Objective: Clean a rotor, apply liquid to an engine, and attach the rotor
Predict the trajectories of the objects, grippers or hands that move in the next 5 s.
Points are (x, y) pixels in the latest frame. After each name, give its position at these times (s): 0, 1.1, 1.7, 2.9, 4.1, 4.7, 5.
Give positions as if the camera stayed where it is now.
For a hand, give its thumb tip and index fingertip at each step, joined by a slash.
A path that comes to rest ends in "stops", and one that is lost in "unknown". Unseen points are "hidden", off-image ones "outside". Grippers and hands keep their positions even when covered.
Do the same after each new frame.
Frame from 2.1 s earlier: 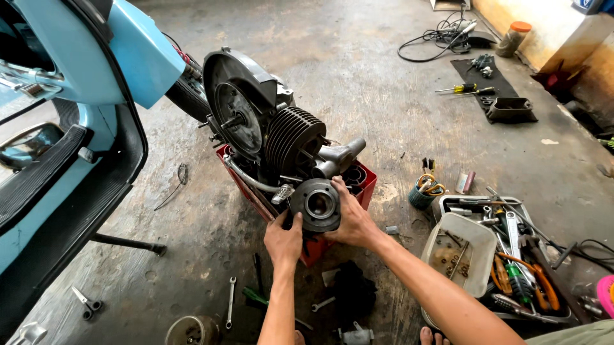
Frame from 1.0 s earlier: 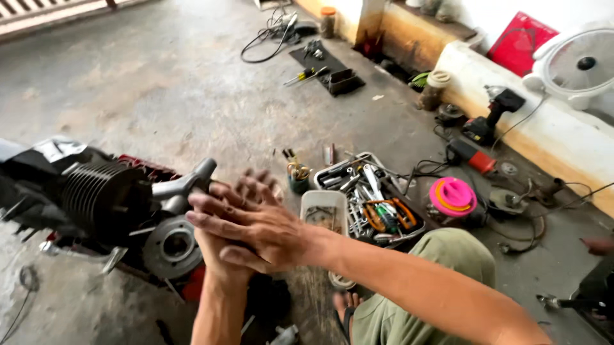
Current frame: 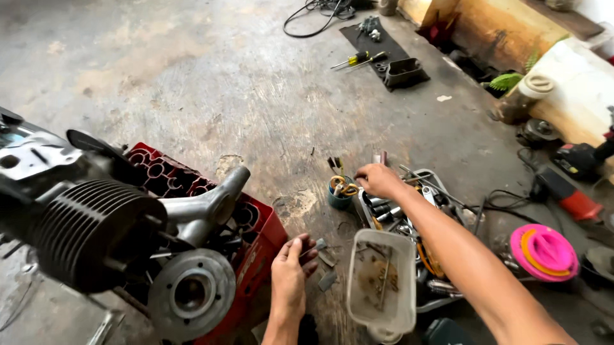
small crumpled silver sealant tube: hidden (302, 204) outside outside outside outside outside
left hand: (297, 240)/(307, 235) (300, 223)/(281, 200) outside outside outside outside outside
right hand: (356, 179)/(354, 179) (316, 188)/(318, 186) outside outside outside outside outside

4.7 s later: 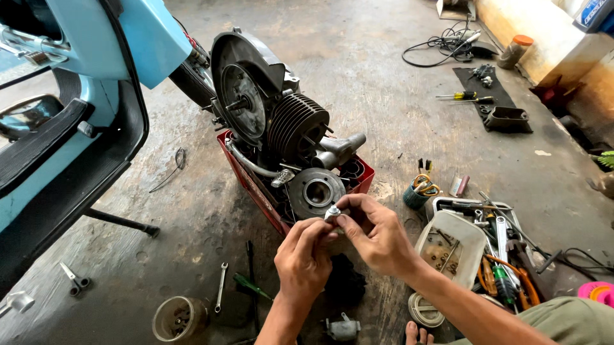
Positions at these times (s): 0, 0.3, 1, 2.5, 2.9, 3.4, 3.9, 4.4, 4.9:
small crumpled silver sealant tube: (331, 214) (328, 213) (328, 212) (314, 216) (314, 216) (312, 215) (279, 208) stops
left hand: (332, 230)/(331, 228) (326, 225)/(324, 226) (326, 219)/(326, 215) (310, 219)/(313, 218) (309, 220)/(312, 220) (307, 219)/(308, 220) (277, 208)/(280, 212) stops
right hand: (339, 221)/(334, 210) (341, 221)/(335, 206) (335, 225)/(331, 213) (331, 237)/(319, 210) (331, 236)/(319, 210) (336, 235)/(321, 212) (341, 201)/(319, 189) (317, 189)/(304, 181) (317, 194)/(304, 185)

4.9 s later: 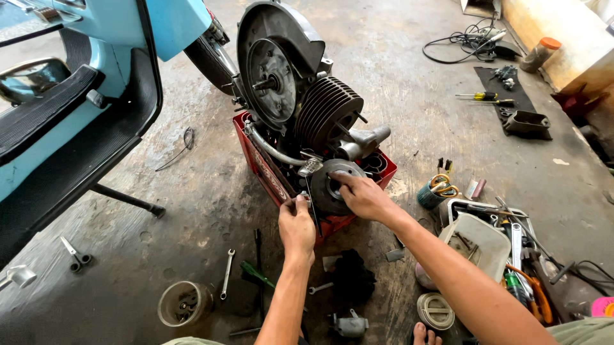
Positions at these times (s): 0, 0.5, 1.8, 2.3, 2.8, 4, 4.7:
small crumpled silver sealant tube: (302, 196) (298, 195) (303, 195) (305, 195) (311, 196) (329, 200) (314, 198)
tiny tube cap: hidden hidden hidden hidden hidden (362, 214) (373, 205)
left hand: (300, 196)/(301, 201) (295, 194)/(295, 200) (299, 192)/(303, 196) (301, 193)/(305, 198) (307, 196)/(309, 199) (329, 203)/(331, 200) (316, 200)/(318, 200)
right hand: (343, 187)/(328, 176) (344, 193)/(327, 181) (347, 205)/(331, 192) (355, 211)/(335, 198) (362, 212)/(343, 201) (362, 207)/(337, 193) (374, 198)/(348, 191)

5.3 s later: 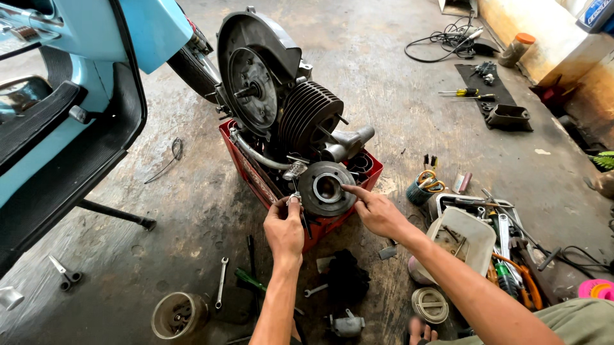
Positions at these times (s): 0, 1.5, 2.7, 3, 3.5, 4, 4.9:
small crumpled silver sealant tube: (295, 198) (295, 200) (317, 203) (318, 203) (317, 204) (294, 200) (295, 198)
left hand: (293, 198)/(295, 200) (294, 200)/(293, 202) (318, 204)/(319, 203) (318, 205)/(320, 203) (317, 205)/(318, 204) (293, 201)/(293, 201) (295, 200)/(294, 200)
right hand: (360, 205)/(342, 187) (346, 226)/(335, 201) (349, 212)/(324, 197) (349, 209)/(325, 197) (350, 210)/(327, 198) (361, 193)/(341, 176) (340, 192)/(325, 176)

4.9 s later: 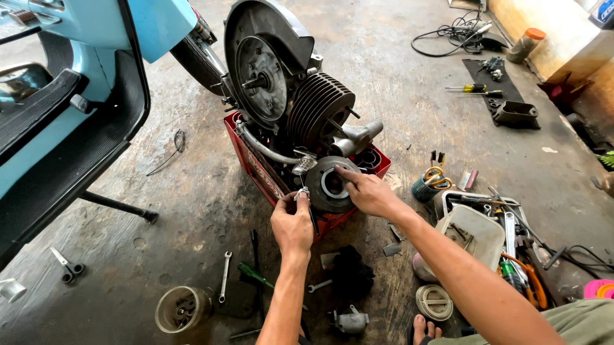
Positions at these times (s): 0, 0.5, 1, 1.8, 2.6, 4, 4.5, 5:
small crumpled silver sealant tube: (302, 193) (301, 192) (302, 193) (318, 192) (326, 196) (309, 197) stops
left hand: (302, 195)/(301, 195) (303, 195)/(301, 195) (303, 195)/(301, 195) (319, 194)/(319, 192) (324, 198)/(327, 196) (309, 198)/(307, 199) stops
right hand: (349, 188)/(333, 171) (340, 196)/(326, 181) (341, 193)/(331, 176) (363, 194)/(337, 184) (359, 201)/(331, 189) (362, 180)/(341, 170) (367, 183)/(345, 173) (374, 188)/(351, 179)

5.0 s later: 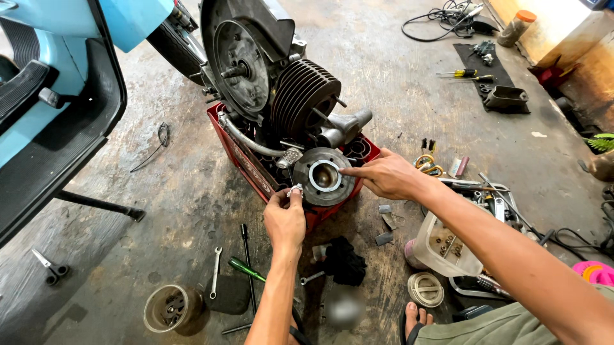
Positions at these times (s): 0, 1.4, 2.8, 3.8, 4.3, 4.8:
small crumpled silver sealant tube: (296, 190) (296, 189) (296, 189) (362, 223) (360, 224) (354, 226)
left hand: (297, 191)/(294, 192) (297, 191)/(294, 192) (297, 190)/(294, 192) (367, 224)/(368, 220) (365, 227)/(363, 223) (360, 231)/(360, 224)
right hand: (363, 179)/(340, 170) (363, 184)/(342, 171) (336, 220)/(321, 192) (371, 232)/(378, 196) (366, 236)/(369, 199) (367, 225)/(367, 205)

